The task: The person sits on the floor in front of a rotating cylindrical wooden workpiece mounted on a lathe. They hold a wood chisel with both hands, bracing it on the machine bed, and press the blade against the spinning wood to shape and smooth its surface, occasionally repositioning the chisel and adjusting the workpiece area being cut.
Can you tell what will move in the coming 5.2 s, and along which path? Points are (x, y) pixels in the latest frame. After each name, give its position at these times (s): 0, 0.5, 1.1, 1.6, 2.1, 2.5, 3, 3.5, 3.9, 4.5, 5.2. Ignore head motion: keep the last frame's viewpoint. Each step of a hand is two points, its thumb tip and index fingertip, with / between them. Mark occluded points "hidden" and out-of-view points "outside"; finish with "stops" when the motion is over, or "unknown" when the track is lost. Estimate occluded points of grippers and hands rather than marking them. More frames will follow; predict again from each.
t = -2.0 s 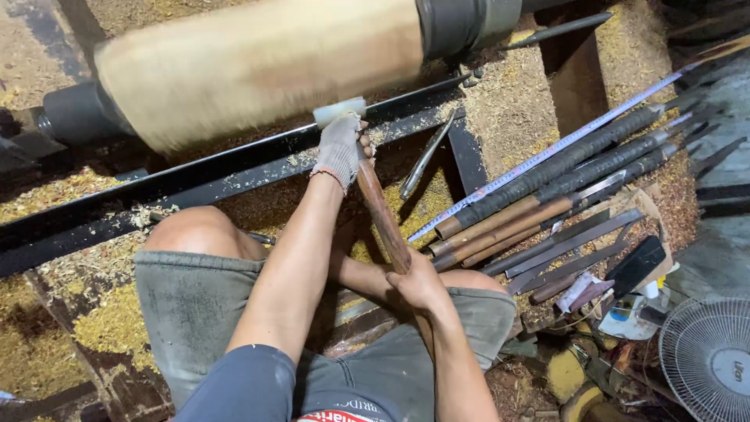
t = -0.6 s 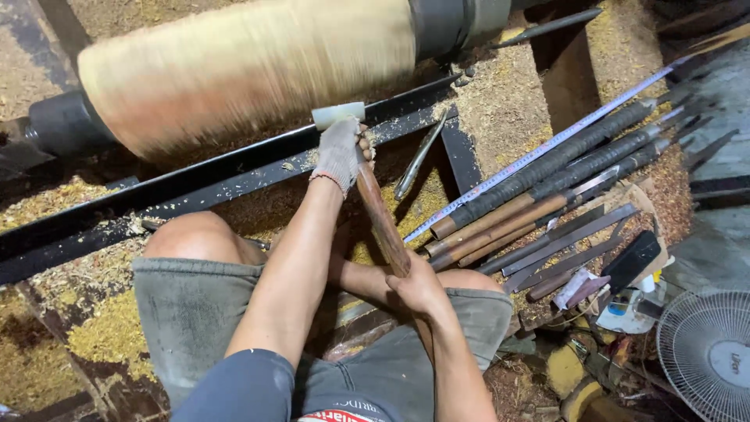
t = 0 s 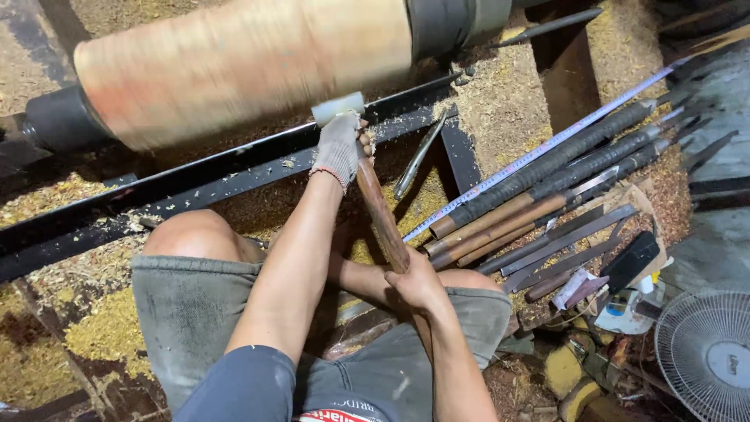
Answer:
left hand: (357, 115)/(366, 123) (354, 116)/(363, 124) (362, 115)/(367, 123) (358, 113)/(368, 123) (369, 113)/(377, 120) (365, 111)/(374, 122) (364, 112)/(373, 122) (368, 115)/(377, 125) (371, 114)/(379, 124) (370, 116)/(378, 125) (376, 115)/(380, 123)

